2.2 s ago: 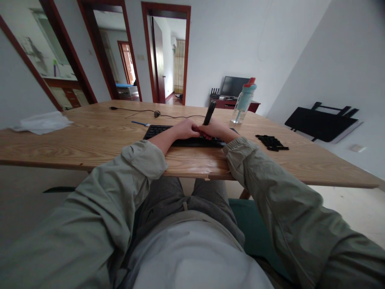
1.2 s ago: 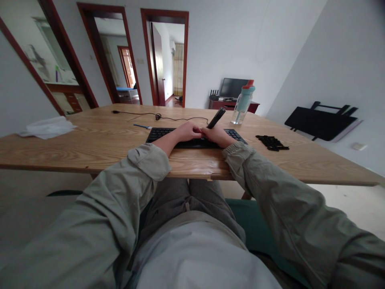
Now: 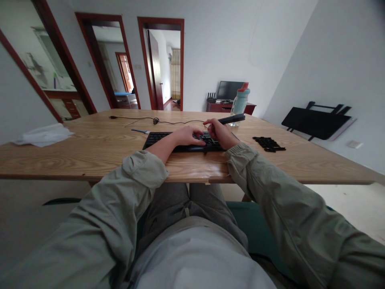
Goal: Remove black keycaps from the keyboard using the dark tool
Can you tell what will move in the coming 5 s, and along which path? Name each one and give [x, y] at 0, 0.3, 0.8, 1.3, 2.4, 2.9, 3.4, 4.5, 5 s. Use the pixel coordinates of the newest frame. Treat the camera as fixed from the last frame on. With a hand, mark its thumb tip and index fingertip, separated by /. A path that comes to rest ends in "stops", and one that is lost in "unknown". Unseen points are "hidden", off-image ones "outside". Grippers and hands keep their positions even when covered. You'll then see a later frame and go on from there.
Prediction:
dark keycap puller tool: [230, 120] [235, 119] [228, 121] [219, 121] [216, 127] [215, 128] stops
left hand: [205, 145]/[203, 139] [207, 151]/[205, 144] [206, 136]/[207, 127] [198, 127]/[196, 126] [198, 137]/[200, 132] [197, 138]/[201, 134] [200, 141]/[203, 133] stops
right hand: [209, 121]/[206, 125] [212, 116]/[214, 121] [207, 120]/[209, 130] [216, 112]/[217, 123] [209, 123]/[214, 130] [208, 126]/[213, 130] stops

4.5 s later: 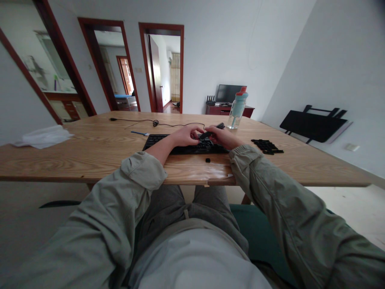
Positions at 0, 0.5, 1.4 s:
left hand: [198, 143]/[204, 135] [198, 144]/[205, 134] [205, 139]/[207, 129]

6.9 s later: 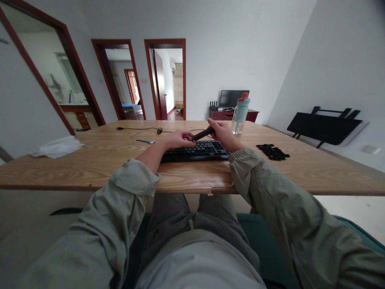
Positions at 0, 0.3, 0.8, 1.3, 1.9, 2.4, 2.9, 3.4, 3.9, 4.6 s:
dark keycap puller tool: [204, 133] [203, 140] [203, 136] [205, 134] [204, 138] [204, 136] [204, 136] [204, 135] [215, 122] [226, 112]
left hand: [195, 146]/[197, 141] [191, 143]/[191, 139] [188, 139]/[187, 133] [187, 135]/[186, 138] [185, 135]/[184, 129] [184, 137]/[185, 132] [184, 138]/[185, 133] [185, 139]/[186, 137] stops
right hand: [207, 118]/[209, 131] [201, 142]/[204, 141] [203, 141]/[206, 141] [204, 139]/[207, 141] [203, 142]/[207, 144] [203, 140]/[207, 142] [204, 139]/[207, 142] [204, 139]/[208, 142] [214, 127]/[214, 126] [224, 122]/[222, 123]

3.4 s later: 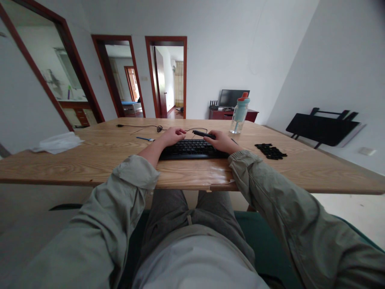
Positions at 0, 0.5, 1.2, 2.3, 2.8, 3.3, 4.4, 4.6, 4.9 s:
dark keycap puller tool: [204, 134] [215, 121] [226, 111] hidden [200, 132] [197, 139] [200, 134] [208, 122] [204, 127]
left hand: [185, 137]/[186, 135] [185, 138]/[186, 135] [184, 139]/[186, 137] [184, 139]/[186, 136] [183, 139]/[187, 134] [184, 138]/[182, 123] [184, 139]/[185, 128] [186, 140]/[188, 138] [192, 140]/[193, 122]
right hand: [204, 138]/[207, 141] [213, 126]/[213, 126] [224, 121]/[222, 122] unknown

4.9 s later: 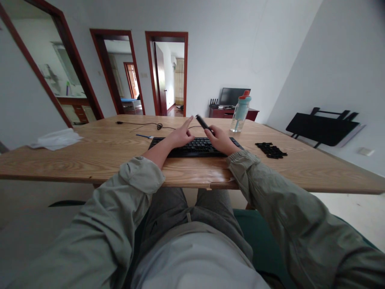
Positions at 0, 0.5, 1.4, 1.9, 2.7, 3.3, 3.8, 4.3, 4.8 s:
dark keycap puller tool: [204, 125] [201, 131] [210, 134] [213, 131] [208, 136] [212, 135] [206, 131] stops
left hand: [192, 138]/[193, 120] [183, 133]/[185, 127] [186, 137]/[187, 135] [186, 137]/[187, 136] [186, 138]/[188, 136] [190, 142]/[190, 140] [192, 148]/[190, 142] stops
right hand: [205, 130]/[206, 134] [204, 133]/[207, 138] [211, 129]/[217, 137] [215, 128]/[215, 130] [210, 130]/[211, 132] [213, 129]/[213, 133] [205, 128]/[207, 129] stops

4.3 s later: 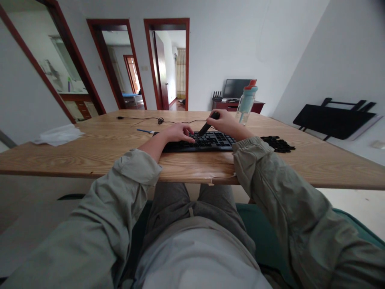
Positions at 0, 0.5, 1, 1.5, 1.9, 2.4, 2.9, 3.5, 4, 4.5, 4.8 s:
dark keycap puller tool: [208, 124] [210, 125] [212, 128] [212, 130] [210, 125] [208, 124] [209, 128] [210, 129] [215, 135] [213, 130] [209, 128]
left hand: [194, 142]/[192, 136] [194, 142]/[192, 136] [194, 144]/[192, 137] [194, 143]/[192, 137] [195, 141]/[192, 136] [195, 141]/[192, 136] [195, 143]/[192, 140] [195, 143]/[197, 143] [196, 145]/[197, 145] [195, 144]/[196, 144] [192, 144]/[191, 142]
right hand: [207, 121]/[209, 122] [209, 121]/[212, 123] [210, 127]/[213, 126] [210, 127]/[212, 126] [209, 121]/[213, 121] [205, 122]/[210, 121] [208, 122]/[211, 123] [208, 123]/[212, 123] [210, 134]/[214, 133] [198, 135]/[201, 136] [195, 137]/[198, 140]

